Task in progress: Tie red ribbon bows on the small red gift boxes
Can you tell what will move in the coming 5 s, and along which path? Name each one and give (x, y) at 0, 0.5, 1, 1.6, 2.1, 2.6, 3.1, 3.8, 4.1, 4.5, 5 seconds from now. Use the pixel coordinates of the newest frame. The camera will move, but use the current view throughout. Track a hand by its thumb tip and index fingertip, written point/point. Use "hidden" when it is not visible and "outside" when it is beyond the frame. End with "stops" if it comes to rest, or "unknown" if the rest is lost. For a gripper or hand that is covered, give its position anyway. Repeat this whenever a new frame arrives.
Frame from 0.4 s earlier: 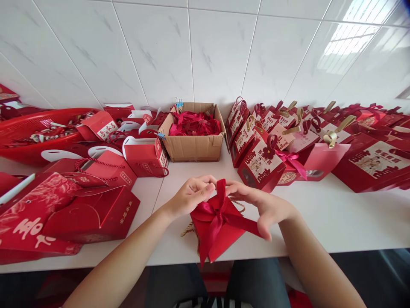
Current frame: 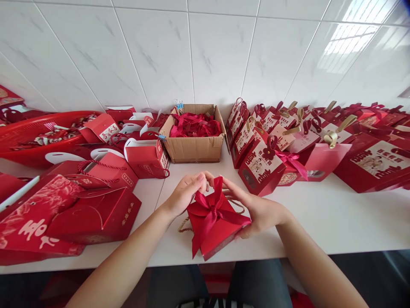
red gift box with dark red bow and gold rope handle: (216, 222) (215, 186) (215, 187) (218, 185) (220, 185) (224, 184) (224, 183) (228, 185) stops
left hand: (204, 175)/(198, 198) (201, 164)/(197, 174) (210, 175)/(196, 184) (208, 174)/(195, 185) (205, 178)/(192, 185) (195, 179)/(185, 181) (195, 170)/(188, 173) (228, 167)/(229, 166) (226, 169)/(227, 170) (224, 170)/(225, 172) (224, 173)/(224, 175)
right hand: (241, 250)/(221, 178) (226, 209)/(241, 153) (227, 169)/(227, 173) (218, 175)/(224, 175) (219, 176)/(224, 175) (221, 175)/(227, 174) (221, 162)/(233, 170) (234, 169)/(235, 171) (238, 168)/(239, 171) (247, 165)/(246, 169) (254, 168)/(249, 171)

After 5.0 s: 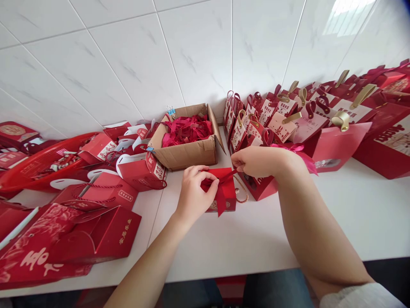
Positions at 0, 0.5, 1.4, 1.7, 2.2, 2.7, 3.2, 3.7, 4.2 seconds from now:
red gift box with dark red bow and gold rope handle: (221, 192) (219, 192) (206, 210) (202, 218) (201, 217) (199, 217) stops
left hand: (215, 179)/(216, 182) (208, 177)/(211, 172) (208, 177)/(201, 187) (205, 184)/(193, 194) (200, 197)/(191, 197) (200, 192)/(192, 198) (200, 190)/(190, 197) (199, 187)/(191, 196) (184, 173)/(186, 186)
right hand: (247, 170)/(243, 174) (230, 167)/(227, 167) (216, 195)/(234, 193) (220, 192)/(234, 196) (220, 203)/(239, 213) (218, 215)/(240, 222) (222, 225)/(242, 226) (224, 218)/(245, 222) (217, 173)/(225, 182)

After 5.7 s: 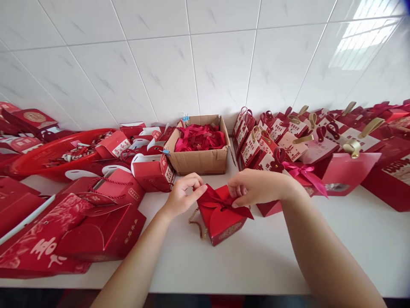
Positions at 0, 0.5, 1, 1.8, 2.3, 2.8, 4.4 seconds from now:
red gift box with dark red bow and gold rope handle: (222, 215) (221, 216) (213, 232) (305, 227) outside stops
left hand: (206, 186)/(197, 196) (181, 167)/(182, 183) (192, 174)/(193, 187) (203, 179)/(201, 191) (206, 182)/(203, 194) (210, 185)/(207, 196) (225, 205)/(224, 194)
right hand: (237, 206)/(239, 203) (249, 184)/(241, 188) (234, 252)/(205, 192) unknown

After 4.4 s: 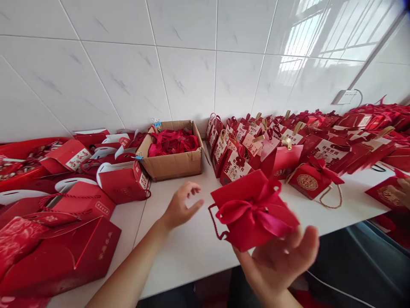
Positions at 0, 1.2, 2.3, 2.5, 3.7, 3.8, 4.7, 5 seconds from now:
red gift box with bright pink-red bow: (255, 212) (211, 190) (216, 194) (217, 193) (310, 207) (289, 196) (264, 176) (264, 176)
left hand: (203, 200)/(201, 191) (186, 194)/(199, 177) (193, 213)/(205, 185) (200, 214)/(205, 186) (215, 216)/(210, 188) (217, 218)/(210, 188) (214, 224)/(208, 187) (218, 232)/(215, 193)
right hand: (235, 237)/(302, 222) (234, 217)/(230, 213) (226, 222)/(241, 205) (210, 227)/(240, 200) (290, 215)/(335, 213) (283, 210)/(312, 200) (285, 210)/(293, 187) (269, 211)/(282, 187)

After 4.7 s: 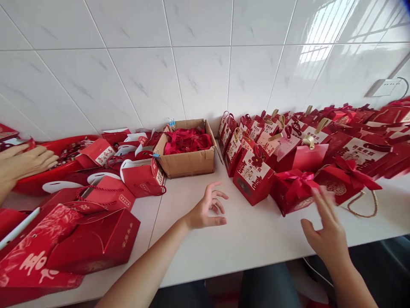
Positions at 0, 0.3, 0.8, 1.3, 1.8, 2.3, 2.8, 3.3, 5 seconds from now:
small red gift box with petal flaps and gold lettering: (96, 241) (96, 241) (100, 244) (138, 235) (197, 200) (205, 194) stops
left hand: (228, 223)/(222, 185) (231, 230)/(228, 192) (118, 257)/(26, 276) (151, 245)/(100, 243) (194, 227)/(178, 206) (182, 206)/(191, 189) (187, 140)/(187, 141) (196, 146)/(189, 157) unknown
right hand: (305, 214)/(317, 189) (286, 213)/(302, 188) (281, 221)/(275, 204) (281, 223)/(274, 205) (281, 220)/(275, 208) unknown

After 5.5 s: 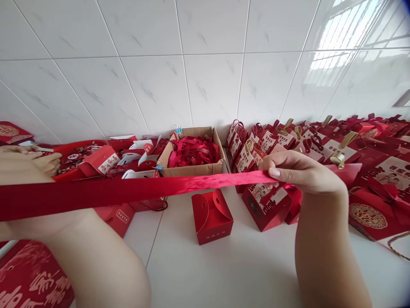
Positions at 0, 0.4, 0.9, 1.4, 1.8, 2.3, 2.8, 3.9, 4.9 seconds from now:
long red satin ribbon: (160, 187) (189, 195) (226, 205) (228, 206) (231, 207) (232, 208) (234, 205) (250, 224) (251, 228)
right hand: (268, 172)/(282, 183) (246, 163)/(240, 155) (222, 197)/(231, 195) (227, 198)/(234, 204) (229, 199)/(240, 204) (225, 197)/(232, 200) (215, 181)/(224, 190) (206, 197)/(212, 203) (204, 197)/(209, 204)

